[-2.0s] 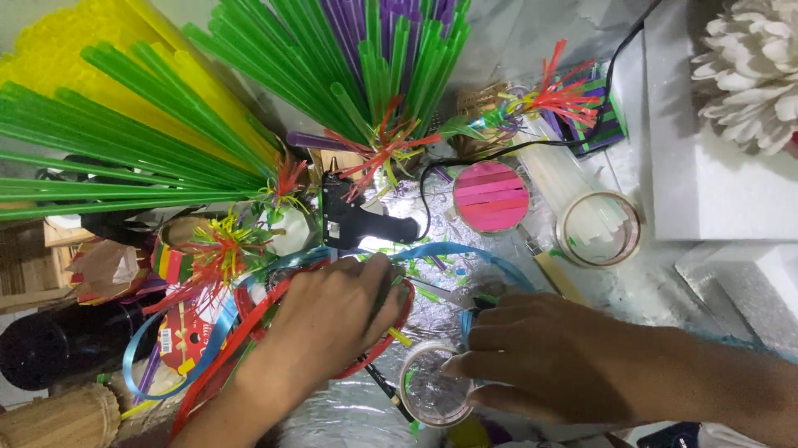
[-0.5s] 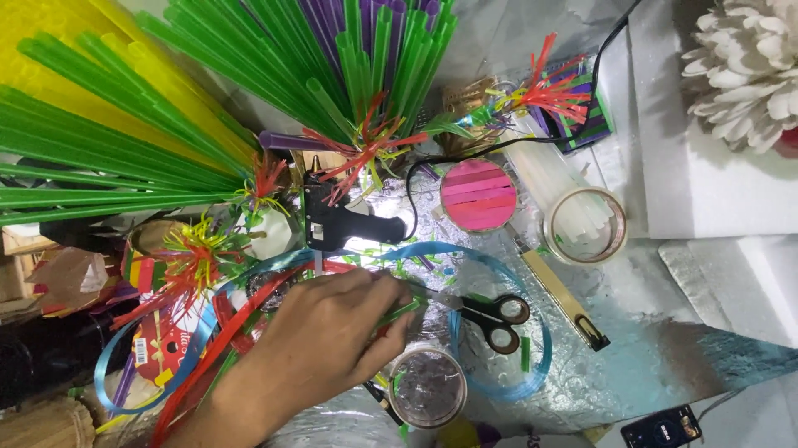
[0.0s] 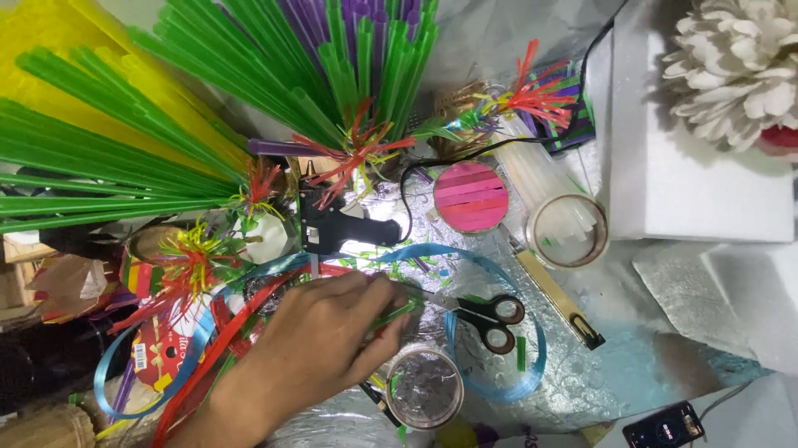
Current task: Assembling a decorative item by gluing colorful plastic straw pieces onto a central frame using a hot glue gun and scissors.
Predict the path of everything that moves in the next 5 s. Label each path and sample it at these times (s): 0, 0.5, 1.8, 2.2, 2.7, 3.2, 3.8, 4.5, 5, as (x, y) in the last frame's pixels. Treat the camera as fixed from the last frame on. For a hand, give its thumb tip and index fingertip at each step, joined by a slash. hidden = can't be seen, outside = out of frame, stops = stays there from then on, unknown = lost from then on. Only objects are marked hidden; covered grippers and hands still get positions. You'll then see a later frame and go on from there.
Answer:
black-handled scissors: (466, 307) (466, 307) (480, 326) (432, 308) (450, 294) (447, 302) (448, 301) (447, 297) (445, 293)
short green straw piece: (399, 310) (393, 307) (371, 243) (398, 260) (435, 251) (432, 257) stops
left hand: (403, 320)/(382, 310) (396, 321)/(391, 303) (357, 265)/(364, 243) (377, 279)/(380, 272) (409, 272)/(407, 268) (410, 285)/(410, 279) (408, 286)/(412, 274) (405, 280)/(410, 272) (403, 275)/(398, 256)

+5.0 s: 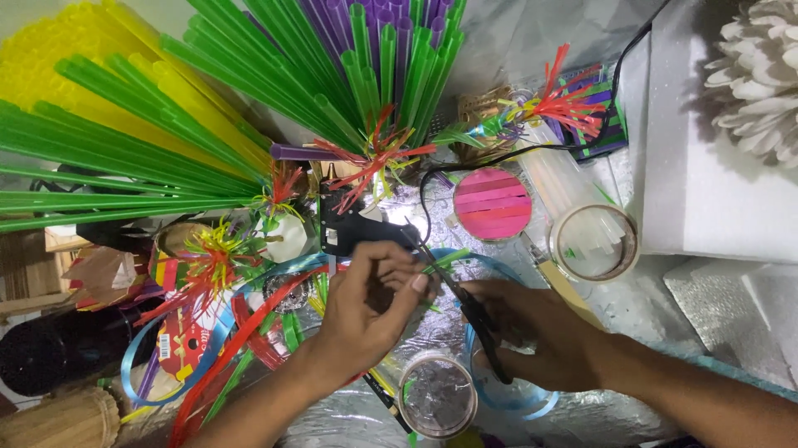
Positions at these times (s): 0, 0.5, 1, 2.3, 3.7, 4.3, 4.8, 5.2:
black-handled scissors: (464, 301) (458, 319) (458, 317) (473, 338) (469, 337) (468, 335) (467, 330) (454, 320)
short green straw piece: (446, 261) (432, 276) (436, 284) (378, 256) (408, 278) (413, 277) stops
left hand: (422, 281)/(418, 261) (431, 290)/(439, 268) (428, 294)/(437, 277) (372, 256)/(392, 252) (414, 285)/(423, 295) (422, 288)/(430, 296) (422, 292)/(432, 289) (418, 290)/(422, 283)
right hand: (477, 356)/(458, 292) (469, 363)/(449, 299) (474, 358)/(451, 295) (507, 398)/(461, 330) (493, 392)/(457, 327) (491, 389)/(456, 331) (490, 386)/(459, 320) (489, 372)/(464, 335)

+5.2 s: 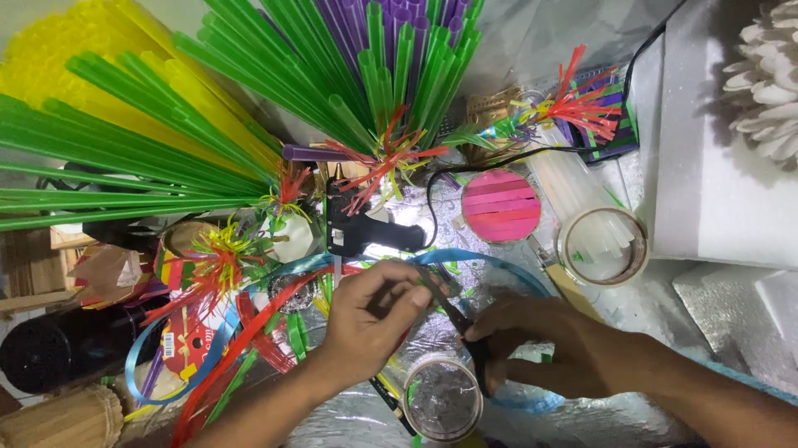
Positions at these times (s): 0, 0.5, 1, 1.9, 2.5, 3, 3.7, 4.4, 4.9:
black-handled scissors: (460, 322) (489, 313) (496, 315) (486, 345) (495, 359) (508, 318) (506, 345) (512, 322) (517, 321)
short green straw piece: (424, 277) (426, 283) (456, 310) (456, 322) (463, 330) (459, 322) (462, 328) (465, 325) (467, 319)
left hand: (425, 292)/(429, 285) (431, 295)/(437, 271) (448, 320)/(453, 296) (453, 324)/(433, 293) (451, 326)/(464, 318) (462, 343)/(461, 313) (457, 329)/(462, 327) (455, 329)/(450, 320) (457, 324)/(458, 320)
right hand: (495, 375)/(470, 338) (480, 320)/(468, 325) (458, 328)/(467, 305) (467, 326)/(453, 325) (476, 331)/(474, 337) (474, 320)/(478, 318) (480, 319)/(477, 337) (463, 335)/(469, 324) (470, 333)/(481, 323)

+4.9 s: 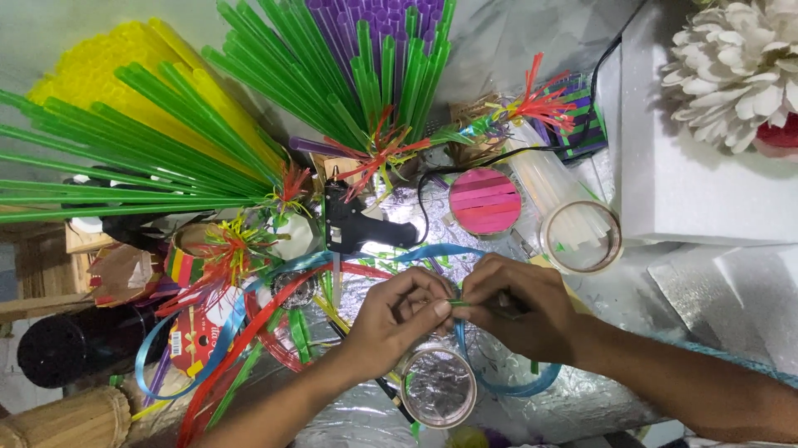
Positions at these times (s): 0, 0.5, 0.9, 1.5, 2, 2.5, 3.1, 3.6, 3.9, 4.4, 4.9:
black-handled scissors: (503, 301) (504, 289) (503, 296) (474, 296) (449, 286) (455, 289) (451, 283) (470, 287) (483, 290) (466, 292) (461, 299)
short green straw piece: (458, 302) (451, 300) (449, 294) (439, 288) (438, 292) (430, 299) (436, 290) (426, 284) (416, 270) (438, 293) (430, 291)
left hand: (448, 308)/(449, 306) (453, 318)/(440, 300) (447, 304)/(442, 297) (420, 298)/(425, 283) (426, 287)/(427, 274) (423, 292)/(417, 295) (427, 285)/(436, 276) (432, 304)/(420, 317) (410, 287)/(410, 285) (426, 292)/(428, 292) (429, 299)/(424, 299)
right hand: (460, 315)/(469, 305) (466, 305)/(471, 300) (466, 301)/(468, 301) (460, 303)/(432, 277) (466, 296)/(440, 282) (479, 292)/(433, 286) (467, 303)/(434, 273) (477, 284)/(439, 263) (476, 294)/(452, 252) (464, 305)/(435, 284) (463, 307)/(429, 276)

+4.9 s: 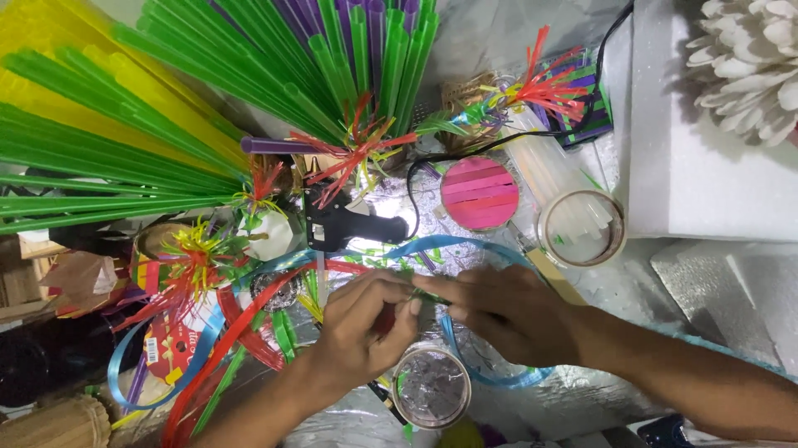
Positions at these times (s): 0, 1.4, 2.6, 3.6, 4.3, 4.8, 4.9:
black-handled scissors: (455, 304) hidden (461, 288) hidden (467, 286) (457, 287) (455, 287)
right hand: (458, 312)/(420, 278) (452, 304)/(420, 268) (468, 297)/(427, 279) (463, 296)/(429, 272) (472, 288)/(430, 277) (460, 304)/(430, 276) (465, 300)/(430, 287)

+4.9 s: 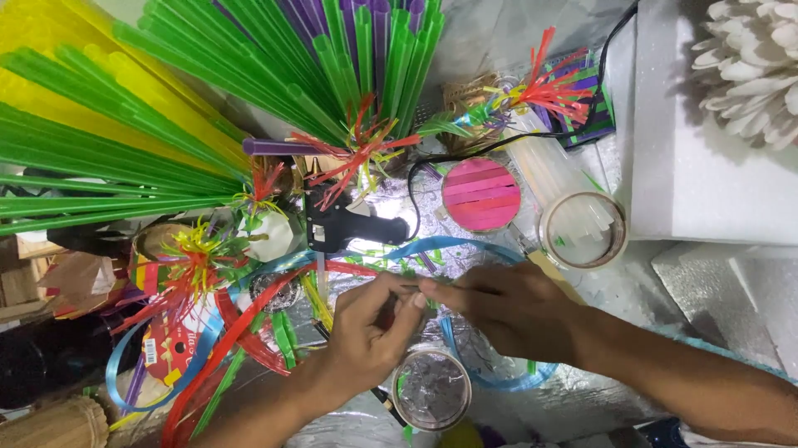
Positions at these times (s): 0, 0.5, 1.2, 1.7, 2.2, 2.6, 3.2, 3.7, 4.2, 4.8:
black-handled scissors: (455, 289) (466, 288) (451, 291) (450, 279) (442, 289) (445, 280) (443, 292) (438, 293) stops
short green straw piece: (428, 300) (423, 275) (384, 258) (377, 252) (371, 242) (376, 244) (391, 250) stops
left hand: (422, 298)/(427, 298) (417, 288)/(423, 254) (373, 265)/(371, 252) (365, 256)/(365, 242) (368, 252)/(367, 232) (368, 253)/(369, 236) (386, 260)/(381, 248) stops
right hand: (466, 302)/(430, 289) (464, 295)/(440, 258) (452, 286)/(437, 276) (482, 303)/(475, 286) (472, 317)/(443, 271) (458, 338)/(449, 263) (457, 350)/(437, 275) (456, 357)/(433, 281) stops

